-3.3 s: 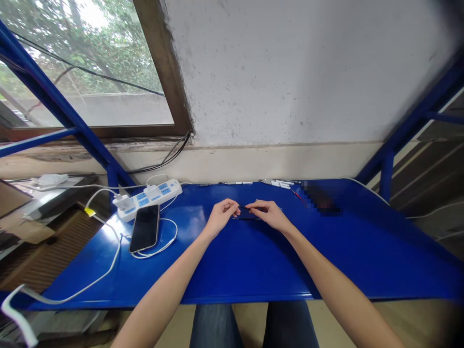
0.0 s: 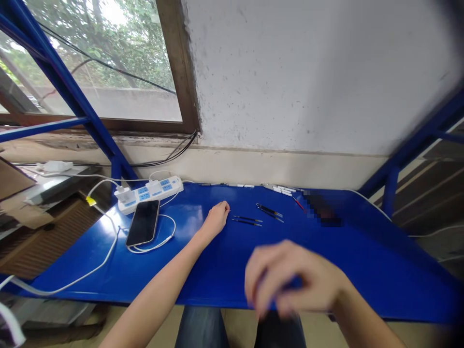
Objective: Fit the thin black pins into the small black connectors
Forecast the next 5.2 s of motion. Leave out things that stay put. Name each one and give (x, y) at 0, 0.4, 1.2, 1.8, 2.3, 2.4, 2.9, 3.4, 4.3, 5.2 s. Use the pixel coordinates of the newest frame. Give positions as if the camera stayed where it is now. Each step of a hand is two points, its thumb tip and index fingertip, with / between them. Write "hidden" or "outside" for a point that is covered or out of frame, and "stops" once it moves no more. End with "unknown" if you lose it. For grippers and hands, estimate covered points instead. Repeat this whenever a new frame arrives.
thin black pin with metal tip: (270, 214) (270, 214) (266, 208) (262, 203) (259, 202) (260, 202) (250, 204) (248, 207) (247, 214) (250, 216)
left hand: (227, 210)/(230, 212) (231, 210)/(235, 210) (235, 205)/(234, 210) (237, 203)/(236, 201) (237, 202)/(236, 208) (237, 201)/(236, 207) (241, 206)/(238, 205) (243, 208)/(241, 209) (221, 208)/(225, 206) (229, 208)/(231, 211)
right hand: (275, 320)/(253, 329) (272, 206)/(270, 206) (267, 210)/(267, 213) (266, 204)/(264, 204) (267, 204)/(262, 202) (267, 203)/(262, 202) (261, 206)/(256, 206) (258, 209)/(252, 209) (256, 216)/(251, 216) (253, 218)/(249, 216)

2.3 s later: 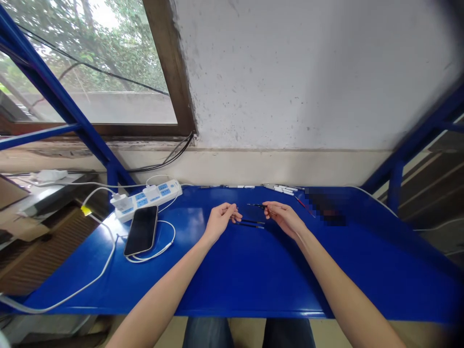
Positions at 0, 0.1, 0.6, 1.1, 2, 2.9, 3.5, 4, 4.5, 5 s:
thin black pin with metal tip: (260, 206) (261, 206) (251, 209) (249, 212) (249, 218) (252, 220) stops
thin black pin with metal tip: (272, 211) (272, 211) (272, 211) (272, 211) (272, 211) (272, 211) (269, 210) (266, 209) (261, 207) (259, 205)
left hand: (237, 205)/(237, 212) (237, 205)/(237, 210) (242, 210)/(239, 208) (244, 211)/(242, 212) (222, 212)/(226, 209) (230, 211)/(232, 214) (236, 214)/(237, 216) (239, 212)/(234, 218) (236, 206)/(235, 207) (237, 207)/(236, 205)
right hand: (268, 206)/(264, 204) (269, 205)/(264, 204) (263, 208)/(257, 209) (260, 212)/(254, 211) (258, 218)/(253, 218) (255, 221)/(250, 218) (272, 213)/(271, 212) (270, 212)/(269, 214) (265, 206)/(265, 209) (270, 203)/(265, 201)

